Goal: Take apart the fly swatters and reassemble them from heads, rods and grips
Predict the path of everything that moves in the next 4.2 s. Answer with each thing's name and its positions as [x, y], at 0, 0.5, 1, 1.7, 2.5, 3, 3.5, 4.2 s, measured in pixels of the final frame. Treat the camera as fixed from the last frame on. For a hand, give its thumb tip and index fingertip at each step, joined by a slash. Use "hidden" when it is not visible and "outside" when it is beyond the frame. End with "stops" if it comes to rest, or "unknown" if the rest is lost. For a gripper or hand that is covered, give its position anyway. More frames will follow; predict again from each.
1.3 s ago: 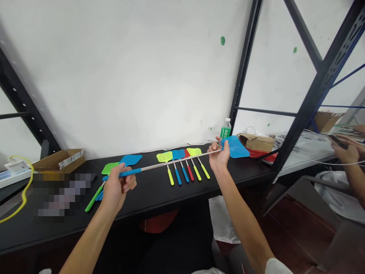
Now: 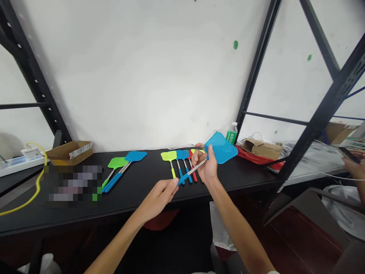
blue telescopic fly swatter: [202, 163] [201, 166] [179, 150] [159, 166] stops
blue telescopic fly swatter: [125, 168] [125, 168] [125, 168] [125, 168] [124, 170] [134, 164] [167, 169] [167, 172]
left hand: [177, 180]/[172, 196] [178, 180]/[173, 197] [172, 178]/[172, 183] [161, 183]/[164, 178] [130, 180]/[127, 177] [133, 173]/[137, 164] [165, 180]/[171, 174] [169, 178]/[172, 188]
right hand: [212, 143]/[198, 147] [210, 146]/[197, 150] [171, 165]/[167, 166] [164, 187]/[161, 184] [164, 191]/[159, 187] [164, 186]/[160, 181] [178, 161]/[172, 165] [178, 160]/[174, 170]

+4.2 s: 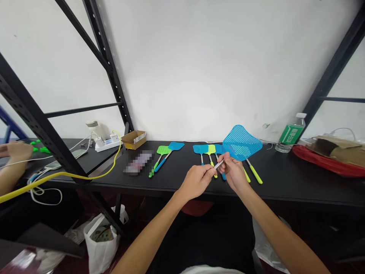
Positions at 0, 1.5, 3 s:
blue telescopic fly swatter: [221, 162] [237, 154] [226, 159]
left hand: [215, 169]/[217, 179] [206, 172]/[210, 170] [212, 168]/[207, 176]
right hand: [226, 152]/[219, 162] [265, 138]/[253, 137] [238, 143]/[230, 152]

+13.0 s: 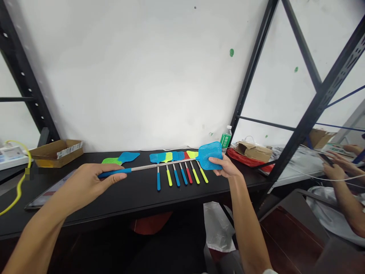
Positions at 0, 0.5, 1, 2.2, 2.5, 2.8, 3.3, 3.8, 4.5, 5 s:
blue telescopic fly swatter: [165, 164] [161, 163] [162, 167] [143, 157] [147, 165] [153, 169] stops
blue telescopic fly swatter: [120, 165] [120, 165] [120, 165] [120, 165] [120, 165] [120, 165] [120, 165] [120, 165] [128, 169] [160, 154]
left hand: [126, 176]/[123, 170] [126, 172]/[121, 167] [126, 176]/[125, 174] [135, 168]/[139, 166] [146, 173]/[147, 169] [154, 183]/[155, 180] [152, 187]/[155, 183] [129, 180]/[127, 174] [120, 184]/[124, 175] [141, 165]/[148, 159]
right hand: [210, 159]/[209, 158] [205, 160]/[206, 163] [203, 161]/[202, 162] [194, 154]/[191, 148] [190, 156]/[186, 152] [188, 157]/[185, 153] [186, 158]/[183, 155] [186, 158]/[183, 155] [184, 160]/[180, 157] [183, 157]/[181, 155]

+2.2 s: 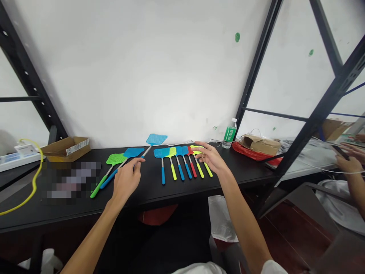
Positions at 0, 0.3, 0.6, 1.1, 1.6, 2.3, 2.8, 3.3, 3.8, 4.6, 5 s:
blue telescopic fly swatter: [146, 151] [150, 160] [157, 163] stops
blue telescopic fly swatter: [121, 164] [121, 164] [121, 164] [121, 164] [121, 164] [131, 164] [163, 145] [178, 151] [175, 152] [180, 156] [177, 157]
left hand: [139, 163]/[143, 161] [151, 168]/[152, 164] [159, 177]/[160, 174] [157, 181]/[160, 177] [134, 175]/[132, 169] [126, 178]/[129, 170] [145, 160]/[152, 154] [152, 165]/[158, 155] [149, 164]/[154, 158] [159, 166]/[165, 164] [165, 171]/[167, 168]
right hand: [198, 148]/[195, 142] [194, 150]/[190, 146] [192, 151]/[189, 147] [190, 152]/[187, 149] [190, 153]/[186, 149] [188, 154]/[184, 152] [187, 152]/[185, 149] [204, 139]/[198, 136] [206, 140]/[202, 139] [193, 147]/[185, 147] [185, 151]/[182, 154]

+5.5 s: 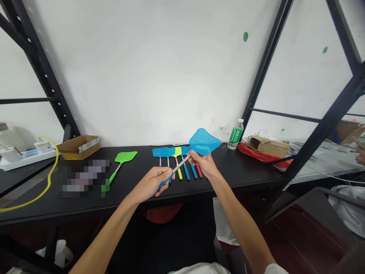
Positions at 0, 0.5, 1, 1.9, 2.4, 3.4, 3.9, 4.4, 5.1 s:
blue telescopic fly swatter: [185, 159] [186, 159] [187, 159] [189, 155] [187, 157] [184, 155] [180, 155] [174, 157] [148, 149]
left hand: [174, 169]/[174, 180] [176, 173]/[173, 176] [174, 172]/[165, 188] [163, 169]/[160, 175] [167, 171]/[164, 178] [150, 168]/[151, 166] [141, 167]/[142, 168] [125, 167]/[125, 168] [126, 149]/[132, 154]
right hand: [191, 151]/[188, 156] [191, 151]/[188, 155] [196, 147]/[195, 152] [211, 141]/[203, 146] [198, 146]/[193, 153] [212, 140]/[207, 147] [220, 139]/[216, 147] [225, 141]/[223, 147] [218, 143]/[216, 145]

